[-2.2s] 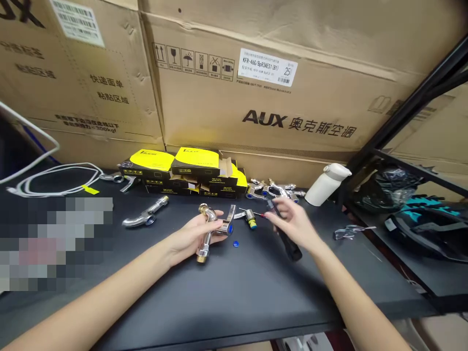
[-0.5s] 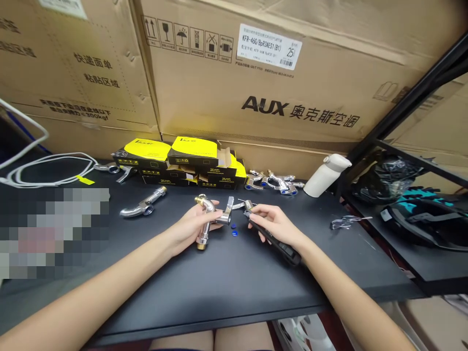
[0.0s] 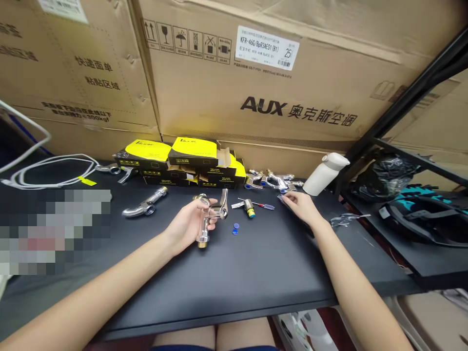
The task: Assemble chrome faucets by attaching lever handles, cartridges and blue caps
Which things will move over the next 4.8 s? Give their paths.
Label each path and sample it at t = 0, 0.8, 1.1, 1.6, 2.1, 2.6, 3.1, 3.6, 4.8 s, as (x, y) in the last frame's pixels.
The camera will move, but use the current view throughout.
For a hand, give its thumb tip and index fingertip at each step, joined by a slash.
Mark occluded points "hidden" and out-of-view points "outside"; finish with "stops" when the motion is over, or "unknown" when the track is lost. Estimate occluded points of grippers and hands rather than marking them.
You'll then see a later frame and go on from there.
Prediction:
chrome faucet body: (205, 220) (210, 214) (211, 215) (213, 211) (223, 219) (219, 222) (220, 221) (203, 208) (220, 225)
chrome lever handle with cartridge: (222, 210) (226, 205) (229, 207) (234, 212) (241, 227) (239, 224) (247, 222) (271, 220) (266, 216)
left hand: (210, 206)/(215, 202) (218, 204)/(220, 200) (220, 205)/(221, 202) (226, 212)/(225, 206) (236, 227)/(232, 222) (232, 220)/(227, 217) (230, 214)/(227, 214) (209, 192)/(214, 199) (225, 227)/(237, 221)
right hand: (283, 196)/(284, 200) (238, 230)/(233, 229) (239, 226)/(235, 228) (242, 219)/(239, 226) (243, 240)/(244, 226) (242, 229)/(247, 202) (246, 228)/(243, 215) (269, 219)/(273, 217) (235, 236)/(230, 234)

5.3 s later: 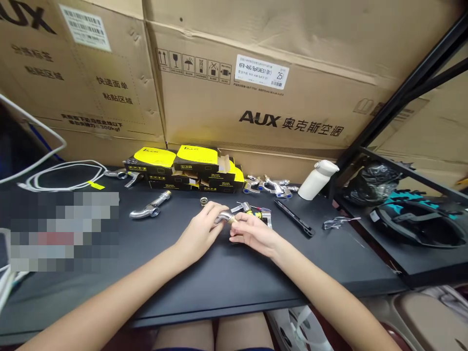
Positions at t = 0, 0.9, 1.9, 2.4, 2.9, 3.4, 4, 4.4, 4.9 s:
black utility knife: (295, 218) (295, 218) (295, 218) (295, 218) (295, 218) hidden hidden hidden (276, 224)
chrome faucet body: (221, 217) (185, 191) (171, 209) (162, 202) (162, 201) (161, 207) stops
brass faucet nozzle: (233, 219) (231, 206) (203, 200) (209, 199) stops
chrome faucet body: hidden hidden hidden hidden hidden (249, 183) (230, 187) (200, 205) (211, 217)
chrome lever handle with cartridge: hidden hidden hidden hidden hidden hidden (249, 185) (217, 204) (230, 224)
small blue cap: hidden hidden hidden hidden hidden hidden (252, 183) (218, 200) (236, 228)
brass faucet nozzle: hidden hidden hidden hidden hidden hidden hidden (198, 232) (201, 241)
left hand: (222, 220)/(230, 213) (190, 187)/(186, 198) (188, 206)/(184, 192) (165, 209)/(170, 194) (167, 200)/(165, 185) (162, 180)/(164, 180) (217, 214)/(224, 207) (207, 198)/(214, 211) (224, 223)/(228, 220)
right hand: (233, 221)/(230, 224) (229, 210)/(231, 203) (198, 207)/(200, 202) (196, 205)/(203, 202) (241, 172)/(243, 184) (244, 187)/(247, 188) (253, 196)/(259, 198) (273, 206)/(274, 201) (269, 216)/(265, 206)

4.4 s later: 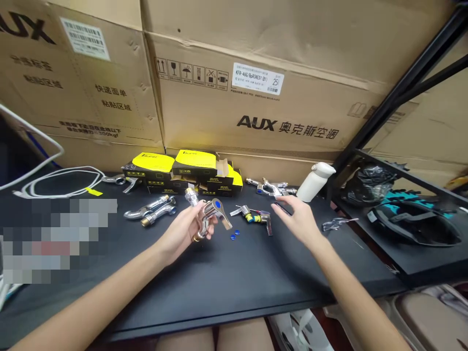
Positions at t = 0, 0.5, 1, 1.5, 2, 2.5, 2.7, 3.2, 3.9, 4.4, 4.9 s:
black utility knife: hidden (276, 229) (258, 245) (261, 252) (261, 254) (269, 251) (266, 244) (287, 220) stops
chrome faucet body: (199, 211) (210, 222) (211, 223) (214, 226) (215, 232) (209, 223) (206, 217) (196, 215) (221, 242) (216, 225) (215, 222)
chrome lever handle with cartridge: (216, 209) (229, 223) (228, 221) (230, 225) (232, 226) (228, 221) (222, 216) (211, 205) (228, 221) stops
small blue cap: (217, 205) (235, 232) (239, 240) (245, 246) (245, 243) (246, 241) (242, 246) stops
brass faucet nozzle: (197, 238) (201, 247) (203, 245) (205, 244) (206, 243) (201, 238) (197, 237) (189, 234) (196, 234) (201, 234) hidden
left hand: (206, 203)/(213, 216) (223, 228)/(227, 225) (225, 229)/(227, 230) (229, 235)/(228, 230) (228, 243)/(230, 231) (227, 234)/(227, 225) (224, 223)/(220, 219) (204, 206)/(210, 209) (219, 240)/(228, 235) (224, 231)/(223, 230) (222, 223)/(223, 226)
right hand: (271, 209)/(272, 204) (267, 220)/(264, 210) (250, 241)/(243, 236) (249, 242)/(245, 243) (249, 245)/(245, 243) (251, 234)/(252, 239) (247, 223)/(249, 227) (270, 203)/(273, 208) (230, 216)/(225, 222) (234, 230)/(227, 222) (231, 235)/(225, 223)

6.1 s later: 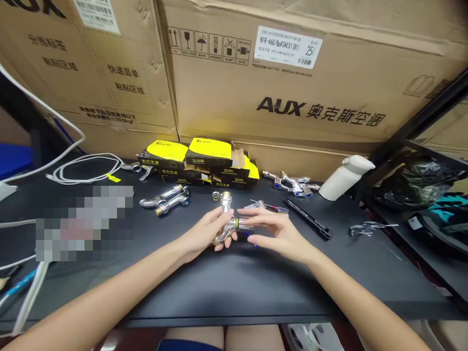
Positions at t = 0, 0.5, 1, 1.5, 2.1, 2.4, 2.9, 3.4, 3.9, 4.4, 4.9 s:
chrome faucet body: (227, 221) (219, 213) (221, 213) (222, 212) (222, 208) (225, 209) (225, 207) (224, 209) (225, 214) (206, 197) (194, 222)
chrome lever handle with cartridge: (246, 225) (281, 193) (274, 204) stops
brass faucet nozzle: hidden (208, 234) (210, 233) (213, 232) (243, 228) (248, 226) (246, 221) (247, 222) (247, 224) (261, 222) (247, 219)
left hand: (236, 211)/(236, 221) (226, 202)/(227, 212) (230, 209)/(229, 209) (229, 206)/(230, 209) (232, 213)/(229, 205) (234, 216)/(239, 203) (234, 211)/(235, 202) (234, 213)/(236, 202) (239, 221)/(228, 213) (211, 191)/(203, 195) (207, 204)/(205, 192)
right hand: (251, 238)/(241, 223) (281, 190)/(282, 186) (274, 199)/(271, 195) (272, 202)/(272, 203) (245, 238)/(231, 228) (249, 239)/(241, 233) (247, 232)/(240, 223) (247, 234)/(247, 219) (239, 236)/(244, 220) (247, 228)/(252, 224) (250, 222)/(249, 215)

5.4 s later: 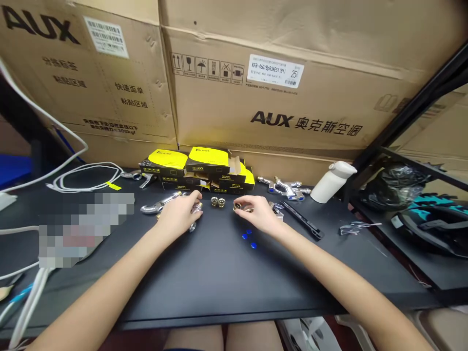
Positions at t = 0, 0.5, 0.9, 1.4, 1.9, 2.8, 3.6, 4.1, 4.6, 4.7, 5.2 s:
black utility knife: (303, 220) (303, 220) (303, 220) (303, 220) (303, 220) (307, 219) (275, 247) (274, 245) (274, 244) (274, 244) (280, 248)
chrome faucet body: (195, 214) hidden hidden hidden (182, 215) stops
chrome faucet with lever handle: (269, 184) (268, 183) (268, 182) (273, 176) (236, 219) stops
small blue cap: hidden hidden hidden hidden hidden (246, 236) (256, 238) (259, 239) (259, 237) stops
left hand: (202, 211)/(203, 203) (202, 198)/(199, 194) (204, 198)/(203, 199) (205, 197)/(204, 198) (234, 222)/(237, 210) (237, 228)/(239, 222) (243, 231)/(243, 215) (242, 241)/(242, 215) (241, 240)/(242, 212) stops
right hand: (236, 211)/(233, 205) (250, 190)/(248, 183) (266, 190)/(273, 181) (276, 173)/(276, 176) (243, 215)/(239, 224) (298, 209)/(303, 212) (269, 254)/(265, 227) (271, 254)/(266, 227) (271, 252)/(266, 227) (271, 252)/(266, 227) (270, 243)/(262, 228)

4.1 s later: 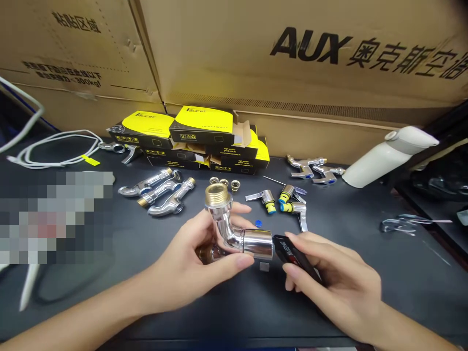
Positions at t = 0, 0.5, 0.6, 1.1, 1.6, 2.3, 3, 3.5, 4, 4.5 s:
black utility knife: (303, 270) (302, 268) (302, 268) (320, 288) (319, 284) (320, 286) (318, 278) (314, 276) (349, 224) (347, 218)
chrome faucet with lever handle: (231, 235) (231, 233) (230, 233) (230, 232) (226, 226) (228, 231) (240, 241) (243, 242) (209, 202) (203, 198)
small blue cap: (273, 247) (273, 244) (273, 244) (273, 241) (266, 233) (272, 238) hidden hidden (281, 272) (281, 272)
left hand: (247, 260)/(248, 214) (245, 258)/(248, 211) (245, 257)/(248, 212) (245, 254)/(249, 209) (243, 244)/(244, 204) (245, 255)/(248, 210) (252, 265)/(257, 224) (255, 261)/(259, 226) (222, 199)/(222, 193) (216, 193)/(212, 190)
right hand: (292, 274)/(290, 240) (293, 273)/(290, 238) (293, 273)/(289, 238) (295, 266)/(282, 237) (295, 257)/(283, 231) (294, 262)/(281, 235) (284, 257)/(283, 242) (279, 250)/(276, 238) (324, 201)/(332, 204) (304, 262)/(299, 249)

